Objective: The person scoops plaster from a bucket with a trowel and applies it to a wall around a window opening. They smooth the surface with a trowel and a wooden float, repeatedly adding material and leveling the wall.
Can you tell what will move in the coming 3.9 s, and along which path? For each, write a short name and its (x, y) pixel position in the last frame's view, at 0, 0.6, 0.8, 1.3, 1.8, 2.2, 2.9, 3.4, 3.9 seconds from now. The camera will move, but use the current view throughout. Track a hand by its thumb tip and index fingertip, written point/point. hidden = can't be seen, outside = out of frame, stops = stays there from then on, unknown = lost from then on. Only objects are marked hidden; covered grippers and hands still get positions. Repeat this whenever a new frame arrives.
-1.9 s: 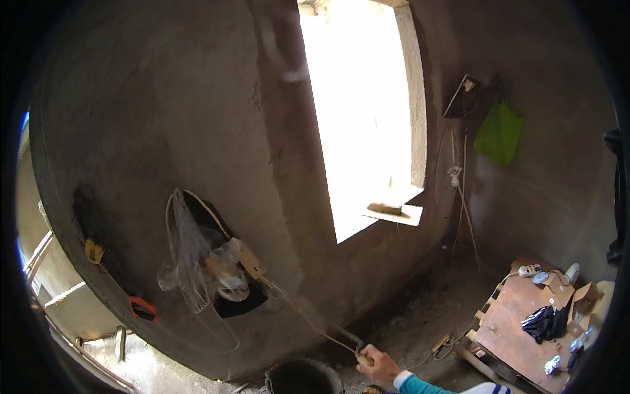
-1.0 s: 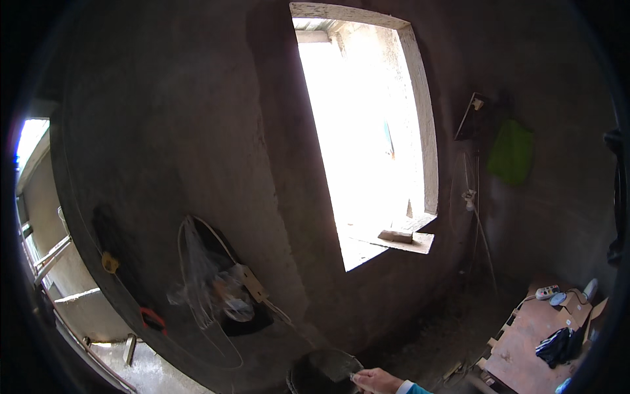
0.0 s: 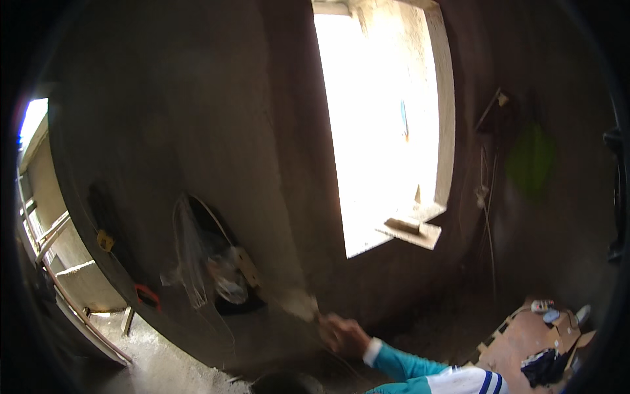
metal trowel with wooden handle: (303, 307) outside outside (419, 359) (436, 346) (441, 345) (441, 345) hidden hidden
black plaster bucket: (287, 385) outside outside (405, 355) (424, 341) (429, 342) (429, 342) (429, 342) hidden
long wooden float: (407, 230) (407, 230) (407, 230) (407, 230) (407, 230) (407, 230) (407, 230) (407, 230) (396, 223)
left hand: outside outside outside (380, 377)/(377, 376) (410, 356)/(406, 356) (410, 358)/(407, 362) outside outside (331, 356)/(327, 355)
right hand: (324, 328)/(321, 313) outside outside outside outside outside (422, 346)/(421, 347) (409, 217)/(416, 211) (403, 230)/(408, 219)

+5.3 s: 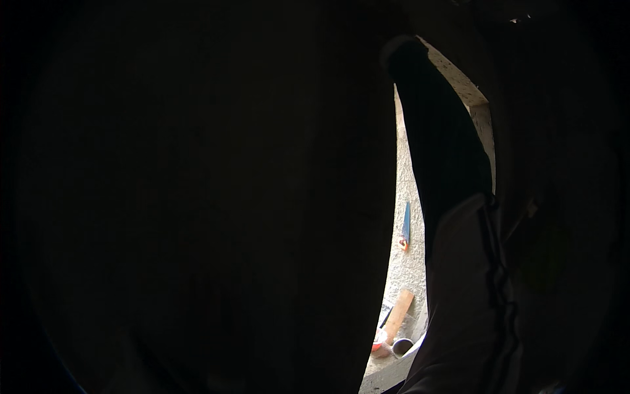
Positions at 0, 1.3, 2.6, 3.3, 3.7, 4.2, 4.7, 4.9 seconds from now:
long wooden float: hidden hidden (300, 206) (298, 201) (364, 51) (350, 78) (364, 183) (350, 230)
left hand: (247, 323)/(220, 291) outside/(174, 392) outside outside outside outside outside outside
right hand: (374, 13)/(385, 1) (354, 24)/(365, 14) (355, 191)/(363, 171) (335, 197)/(342, 166) (350, 46)/(368, 29) (341, 92)/(369, 59) (357, 155)/(379, 123) (342, 242)/(365, 212)

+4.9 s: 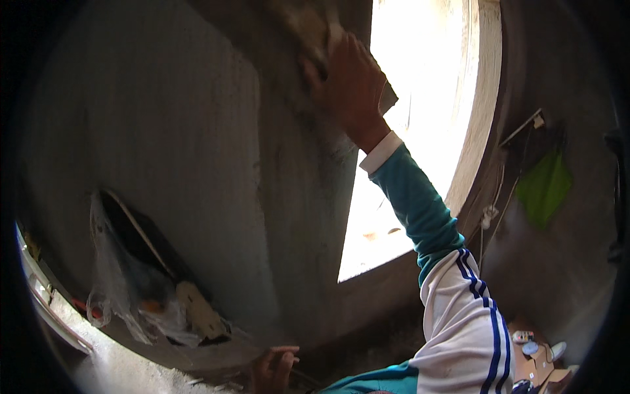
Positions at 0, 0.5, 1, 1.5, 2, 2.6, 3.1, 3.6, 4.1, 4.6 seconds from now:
long wooden float: (300, 30) (330, 43) (256, 217) (312, 72) (258, 220) (286, 131) (283, 153) (315, 156) (349, 160) (314, 211)
left hand: (290, 355)/(294, 350) (275, 373)/(280, 370) (285, 380)/(289, 377) (265, 367)/(270, 364) (258, 378)/(261, 378) (268, 367)/(268, 365) (272, 363)/(273, 361) (274, 352)/(277, 353) (289, 369)/(291, 367) (282, 361)/(283, 360)
right hand: (304, 60)/(328, 27) (298, 4)/outside (285, 240)/(291, 222) (274, 58)/(308, 32) (265, 263)/(287, 250) (275, 184)/(302, 170) (283, 202)/(307, 186) (334, 25)/(365, 15) (325, 129)/(356, 111) (306, 236)/(331, 221)

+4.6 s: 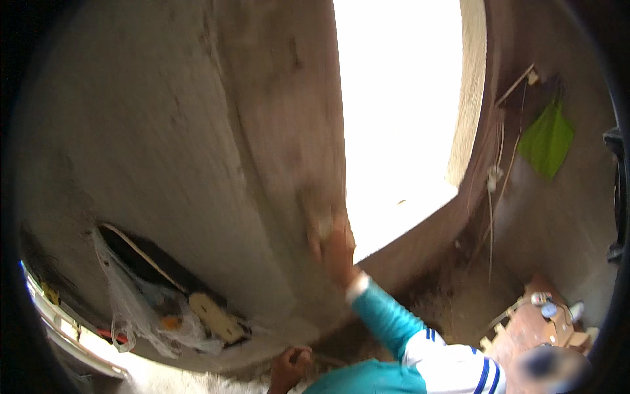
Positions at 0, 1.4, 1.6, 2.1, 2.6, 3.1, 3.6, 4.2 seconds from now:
long wooden float: (313, 202) hidden hidden (337, 203) (338, 242) (314, 166) (319, 197) (333, 235)
left hand: (306, 353)/(307, 351) (325, 362)/(327, 359) (323, 374)/(325, 372) (318, 380)/(320, 379) (319, 384)/(318, 383) (317, 387)/(317, 386) (315, 384)/(315, 382) (314, 389)/(313, 387)
right hand: (310, 228)/(332, 210) (302, 38)/(327, 27) unknown

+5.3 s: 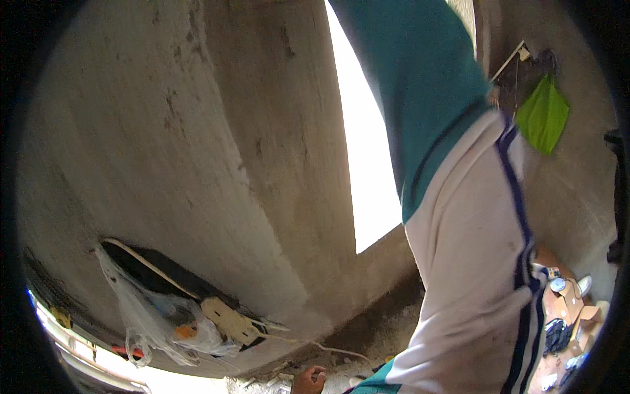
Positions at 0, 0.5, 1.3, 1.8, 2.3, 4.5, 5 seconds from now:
long wooden float: hidden (320, 205) outside outside (307, 25) (322, 143) (399, 157)
left hand: (323, 375)/(322, 370) (329, 357)/(326, 352) (249, 168)/(210, 131) (217, 66)/(184, 38) (235, 59)/(176, 32) unknown
right hand: outside (325, 245)/(341, 231) outside outside (315, 11)/(305, 8) (326, 128)/(323, 116) (401, 165)/(413, 153)

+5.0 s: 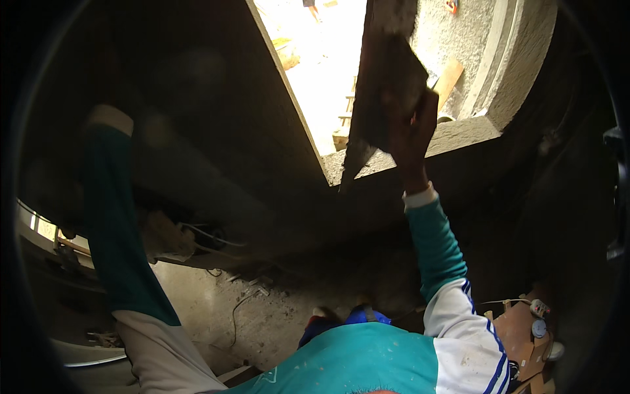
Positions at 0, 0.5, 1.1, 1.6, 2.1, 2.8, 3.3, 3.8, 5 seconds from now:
metal trowel with wooden handle: hidden hidden (435, 289) (435, 289) (435, 289) (435, 289) (427, 289) (423, 286) (439, 264)
long wooden float: (384, 84) (415, 187) (328, 307) (333, 312) (334, 322) (331, 323) (330, 326) (326, 329) (323, 333)
right hand: (384, 96)/(411, 83) (387, 222)/(415, 216) (347, 310)/(347, 298) (348, 327)/(347, 324) (412, 337)/(413, 329) (426, 300)/(434, 298) (427, 288)/(430, 283) (429, 288)/(431, 287) (438, 284)/(442, 283)

